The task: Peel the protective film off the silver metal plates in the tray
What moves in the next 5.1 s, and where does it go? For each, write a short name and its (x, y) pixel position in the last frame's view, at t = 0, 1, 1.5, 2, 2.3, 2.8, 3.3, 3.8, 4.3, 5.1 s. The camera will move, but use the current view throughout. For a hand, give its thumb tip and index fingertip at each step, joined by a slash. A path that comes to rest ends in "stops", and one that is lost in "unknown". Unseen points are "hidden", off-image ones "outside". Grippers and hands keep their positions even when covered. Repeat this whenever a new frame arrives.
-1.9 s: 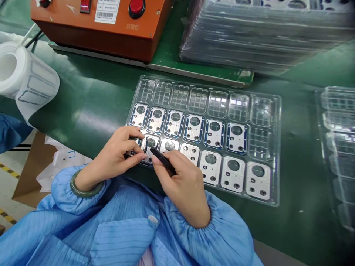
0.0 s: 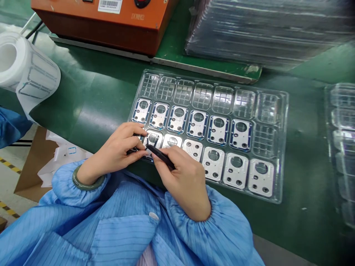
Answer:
black tweezers: (161, 157) (164, 155) (163, 155) (162, 155) (161, 155) (160, 154) (158, 153) (188, 164) (198, 169) (192, 173)
silver metal plate with holes: (153, 143) (153, 143) (153, 143) (153, 143) (153, 143) (153, 143) (153, 144) (181, 137) (191, 140) (184, 149)
left hand: (144, 151)/(141, 151) (145, 150)/(141, 150) (145, 149)/(141, 150) (145, 149)/(141, 150) (145, 149)/(141, 150) (143, 150)/(140, 149) (143, 149)/(141, 148) (143, 144)/(159, 139) (162, 142)/(171, 134) (165, 151)/(166, 149)
right hand: (158, 155)/(153, 155) (160, 154)/(155, 154) (159, 154)/(156, 155) (159, 154)/(156, 154) (161, 154)/(157, 155) (154, 154)/(157, 154) (154, 153)/(156, 153) (174, 154)/(173, 155) (178, 158)/(181, 155) (174, 162)/(176, 161)

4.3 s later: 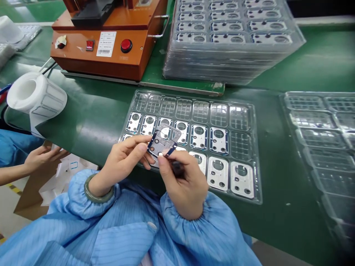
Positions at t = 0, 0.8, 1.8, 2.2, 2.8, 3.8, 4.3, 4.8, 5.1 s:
black tweezers: (176, 167) (173, 171) (160, 175) (158, 175) (162, 184) (175, 193) (165, 173) (179, 169) (176, 174)
silver metal plate with holes: (164, 141) (159, 148) (143, 156) (141, 156) (143, 156) (142, 159) (143, 159) (152, 166) (151, 176)
left hand: (146, 146)/(155, 140) (147, 152)/(149, 151) (134, 148)/(139, 150) (134, 146)/(138, 146) (135, 145)/(139, 146) (137, 146)/(139, 150) (136, 145)/(138, 151) (147, 153)/(147, 157) (153, 157)/(153, 161)
right hand: (162, 159)/(163, 156) (159, 163)/(159, 161) (148, 170)/(149, 171) (147, 171)/(147, 172) (151, 171)/(149, 171) (161, 173)/(162, 157) (148, 167)/(148, 175) (161, 162)/(158, 169) (158, 166)/(159, 176)

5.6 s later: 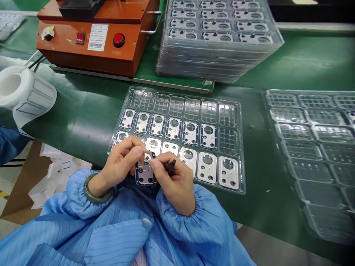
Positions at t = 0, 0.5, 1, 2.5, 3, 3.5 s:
black tweezers: (170, 167) (170, 168) (173, 163) (160, 161) (172, 156) (173, 154)
silver metal plate with holes: (146, 168) (146, 170) (149, 169) (138, 148) stops
left hand: (141, 147)/(143, 155) (144, 151)/(138, 160) (138, 151)/(134, 161) (127, 132)/(124, 144) (134, 137)/(128, 143) (91, 134)/(91, 134)
right hand: (152, 160)/(153, 170) (152, 162)/(152, 170) (154, 158)/(156, 169) (147, 163)/(147, 164) (155, 154)/(152, 151) (154, 152)/(153, 149)

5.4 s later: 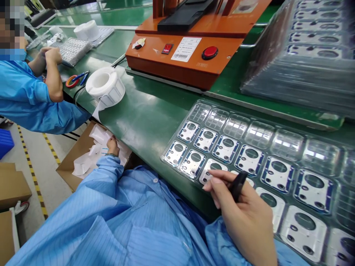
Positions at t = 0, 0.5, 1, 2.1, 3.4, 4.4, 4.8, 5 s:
black tweezers: (237, 186) (234, 185) (233, 185) (233, 184) (266, 212) (271, 213) (244, 203) (240, 201)
thin blue adhesive strip: hidden (110, 137) hidden (71, 129) (209, 158) (221, 184) (218, 182) (217, 180)
right hand: (212, 177)/(208, 173) (209, 176)/(205, 172) (210, 176)/(206, 172) (210, 177)/(207, 172) (229, 188)/(226, 194) (236, 189)/(233, 193) (228, 193)/(228, 197) (227, 193)/(226, 198)

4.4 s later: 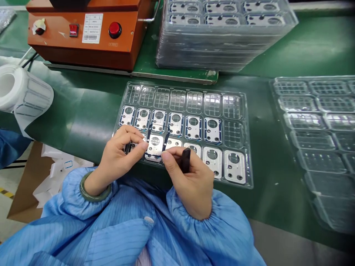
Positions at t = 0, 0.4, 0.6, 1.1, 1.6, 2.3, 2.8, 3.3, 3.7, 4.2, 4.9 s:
black tweezers: (185, 160) (174, 159) (172, 159) (169, 158) (169, 158) (168, 158) (165, 161) (167, 163) (168, 163) (166, 163) (170, 162)
left hand: (146, 145)/(143, 148) (150, 148)/(146, 152) (151, 150)/(147, 154) (150, 151)/(146, 155) (150, 150)/(146, 154) (149, 150)/(145, 154) (147, 153)/(145, 154) stops
right hand: (163, 152)/(164, 156) (164, 157)/(164, 161) (164, 157)/(163, 162) (162, 158)/(161, 160) (162, 157)/(161, 161) (162, 157)/(160, 160) (162, 160)/(159, 160) (164, 162)/(161, 161) stops

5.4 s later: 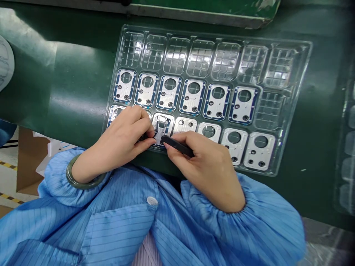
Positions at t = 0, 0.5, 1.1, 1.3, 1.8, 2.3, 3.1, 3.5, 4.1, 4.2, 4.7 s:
black tweezers: (178, 146) (175, 147) (171, 140) (179, 143) (200, 150) (201, 152) (192, 156) (188, 159) (184, 161) (184, 161) (191, 165)
silver metal plate with holes: (163, 129) (163, 129) (163, 129) (162, 128) (185, 119) (183, 120) (173, 130) (166, 134) (159, 139) (159, 139) (157, 141)
thin blue adhesive strip: (161, 132) (161, 132) (160, 131) (161, 130) (178, 130) (179, 130) (172, 136) (166, 140) (160, 144) stops
left hand: (150, 135)/(148, 137) (150, 136)/(149, 137) (149, 135)/(147, 137) (151, 136)/(148, 137) (155, 135)/(163, 124) (166, 131)/(173, 124) (164, 133)/(161, 139) (158, 129)/(161, 130) (149, 129)/(157, 124) (148, 129)/(156, 126) (146, 127)/(150, 129)
right hand: (174, 145)/(169, 145) (173, 147)/(168, 146) (166, 143)/(168, 143) (168, 143)/(171, 143) (177, 143)/(184, 143) (177, 145)/(184, 143) (173, 149)/(176, 150) (170, 154)/(172, 156) (168, 155)/(170, 158) (166, 155)/(169, 158) (166, 157)/(172, 151)

